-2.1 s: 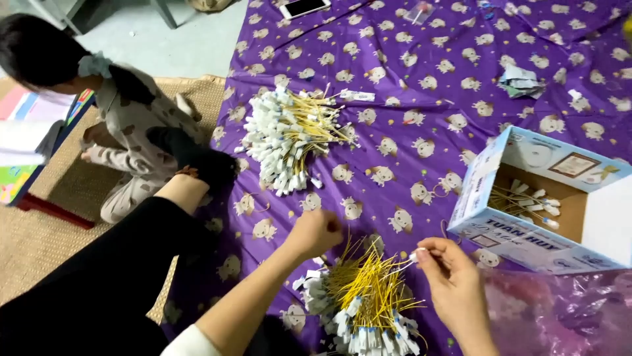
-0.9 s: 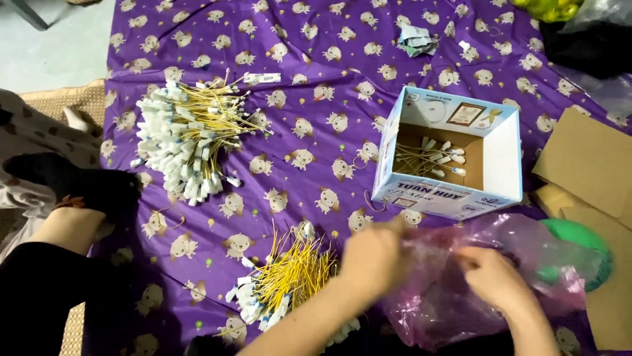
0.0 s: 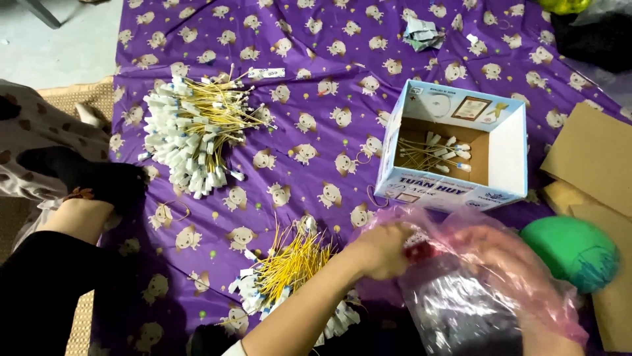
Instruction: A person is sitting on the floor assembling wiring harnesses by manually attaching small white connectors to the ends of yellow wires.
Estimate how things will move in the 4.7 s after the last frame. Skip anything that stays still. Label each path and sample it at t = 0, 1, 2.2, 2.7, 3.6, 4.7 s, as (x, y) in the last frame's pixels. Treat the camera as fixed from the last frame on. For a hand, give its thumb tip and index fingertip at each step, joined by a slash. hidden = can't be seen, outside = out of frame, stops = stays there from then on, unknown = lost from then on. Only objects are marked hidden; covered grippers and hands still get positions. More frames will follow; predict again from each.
pink plastic bag: (469, 277) (457, 265) (425, 240) stops
small clear plastic bag: (420, 245) (295, 187) (291, 160) (287, 158) (310, 146) (341, 130)
large batch of red pieces: (419, 250) (262, 200) (253, 172) (262, 166) (301, 190) (301, 190)
left hand: (385, 262)/(409, 243) (249, 182)/(249, 188) (236, 157)/(239, 154) (245, 130)/(247, 135) (289, 122)/(283, 124) (283, 147)/(285, 145)
right hand: (572, 327)/(481, 252) (418, 273)/(411, 266) (329, 168)/(331, 162) (328, 180)/(320, 170) (319, 148)/(315, 137) (341, 144)/(340, 134)

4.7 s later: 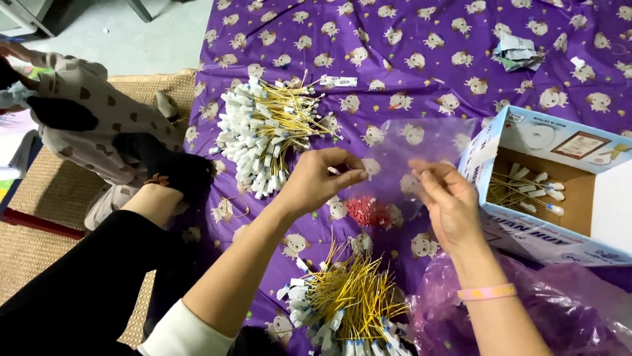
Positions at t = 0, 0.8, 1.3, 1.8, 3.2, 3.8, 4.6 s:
pink plastic bag: (528, 309) (545, 338) (555, 330) (521, 319) (536, 308) (527, 302) (518, 293)
small clear plastic bag: (420, 158) (441, 148) stops
large batch of red pieces: (367, 211) (367, 211) (367, 211) (367, 211) (380, 228) (379, 239) (403, 241)
batch of small white connectors: (493, 312) (493, 312) (485, 328) (473, 276) (476, 271) (472, 275) (468, 274)
left hand: (362, 178)/(363, 174) (495, 350)/(482, 243) outside unknown
right hand: (424, 178)/(424, 168) (537, 313)/(510, 307) (475, 302)/(466, 300) (536, 270)/(492, 265) outside outside/(618, 280) (626, 305)/(594, 280)

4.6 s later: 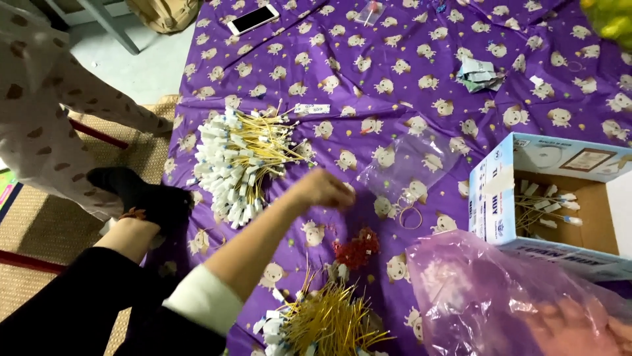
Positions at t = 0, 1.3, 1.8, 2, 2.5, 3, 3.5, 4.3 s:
pink plastic bag: (499, 302) (446, 318) (450, 340) (458, 329) (452, 317) (441, 296) (444, 313) (370, 302)
small batch of red pieces: (346, 203) (337, 143) stops
batch of small white connectors: (446, 285) hidden hidden (454, 304) (474, 316) hidden hidden hidden
left hand: (350, 201)/(352, 200) (444, 252)/(461, 258) outside outside/(422, 354) (376, 333)/(401, 320) (369, 309)/(397, 304) (417, 306)/(432, 230) (331, 275)/(329, 268)
right hand: (593, 306)/(563, 283) (594, 289)/(567, 243) (451, 290)/(450, 272) (479, 268)/(466, 262) (582, 317)/(569, 306) (578, 315)/(558, 306) (537, 326)/(530, 323) (429, 265)/(410, 257)

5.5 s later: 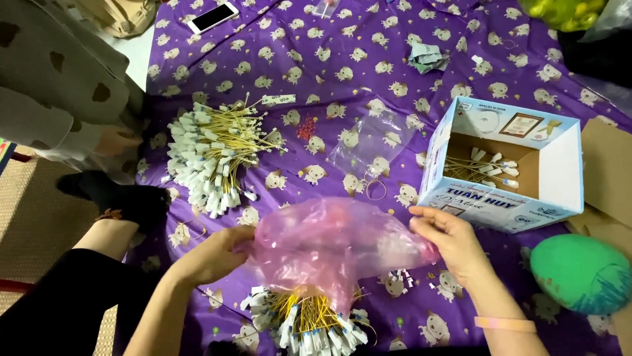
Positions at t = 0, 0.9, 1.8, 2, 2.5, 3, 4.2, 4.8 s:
pink plastic bag: (331, 247) (302, 225) (97, 255) (98, 303) outside stops
batch of small white connectors: (397, 252) (397, 269) (388, 265) (379, 272) (380, 285) stops
handful of small white connectors: hidden hidden hidden hidden hidden hidden (463, 267) (403, 303)
bundle of pale yellow wires with white plugs: (217, 155) (217, 155) (217, 155) (217, 155) (217, 155) (223, 138) (215, 130) (215, 130)
left hand: (246, 257)/(269, 242) (195, 239)/(198, 243) (140, 261)/(140, 255) (105, 324)/(116, 298) (220, 207)/(215, 166) (222, 154)/(190, 110) outside (272, 347)/(263, 341)
right hand: (416, 229)/(410, 212) (469, 195)/(449, 191) (387, 272)/(399, 243) (398, 255)/(393, 253) (534, 225)/(526, 221) (413, 266)/(411, 250) (461, 242)/(458, 250) (421, 267)/(388, 271)

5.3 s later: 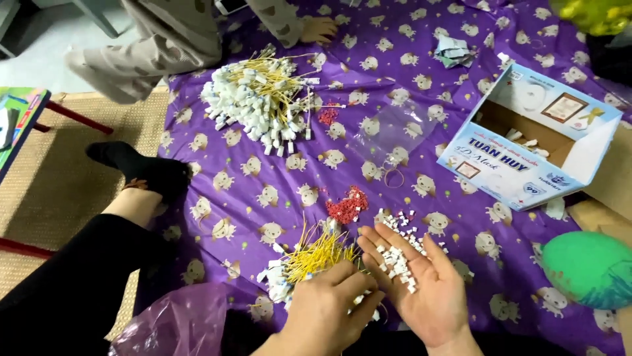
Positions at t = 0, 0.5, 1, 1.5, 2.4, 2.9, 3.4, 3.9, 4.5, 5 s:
handful of small white connectors: (397, 265) (394, 281) hidden hidden hidden (385, 329) (373, 331) (361, 332) hidden hidden
yellow wire with white plug: hidden (296, 283) (310, 291) (328, 324) (310, 334) (335, 329) (334, 332) (327, 332) (328, 326) (340, 335)
left hand: (372, 296)/(371, 290) (309, 279)/(297, 276) (301, 295)/(296, 297) (328, 325)/(334, 323) (309, 311)/(317, 320) (334, 332)/(340, 350) (331, 337)/(339, 351) (320, 333)/(328, 350) (315, 337)/(325, 355) (327, 346)/outside
right hand: (427, 239)/(377, 227) (394, 259)/(371, 245) (335, 294)/(340, 317) (336, 339)/(327, 338) outside (350, 326)/(341, 328) (346, 325)/(338, 341) (364, 308)/(329, 290) (356, 327)/(354, 328) (364, 331)/(352, 328)

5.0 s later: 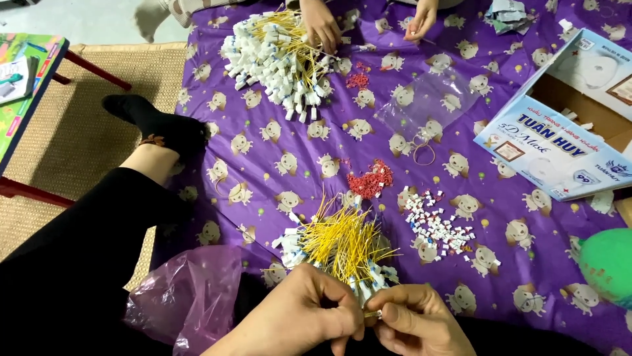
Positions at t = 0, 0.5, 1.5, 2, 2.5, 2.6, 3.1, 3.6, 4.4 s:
yellow wire with white plug: (363, 312) (362, 305) (354, 302) (231, 299) hidden hidden hidden hidden hidden
yellow wire with white plug: hidden hidden hidden (309, 274) (324, 293) (323, 294) (322, 289) (307, 268) (342, 297)
left hand: (353, 324)/(357, 340) (353, 319)/(353, 332) (350, 302)/(356, 310) (310, 279)/(300, 280) (335, 313)/(315, 314) (335, 309)/(322, 306) (338, 301)/(340, 302) (332, 274)/(341, 273) (357, 313)/(360, 325)
right hand: (387, 310)/(373, 306) (383, 293)/(367, 299) (373, 288)/(357, 290) (360, 285)/(341, 295) (349, 316)/(327, 301) (350, 308)/(332, 302) (345, 314)/(328, 311) (348, 325)/(327, 312) (383, 297)/(370, 306)

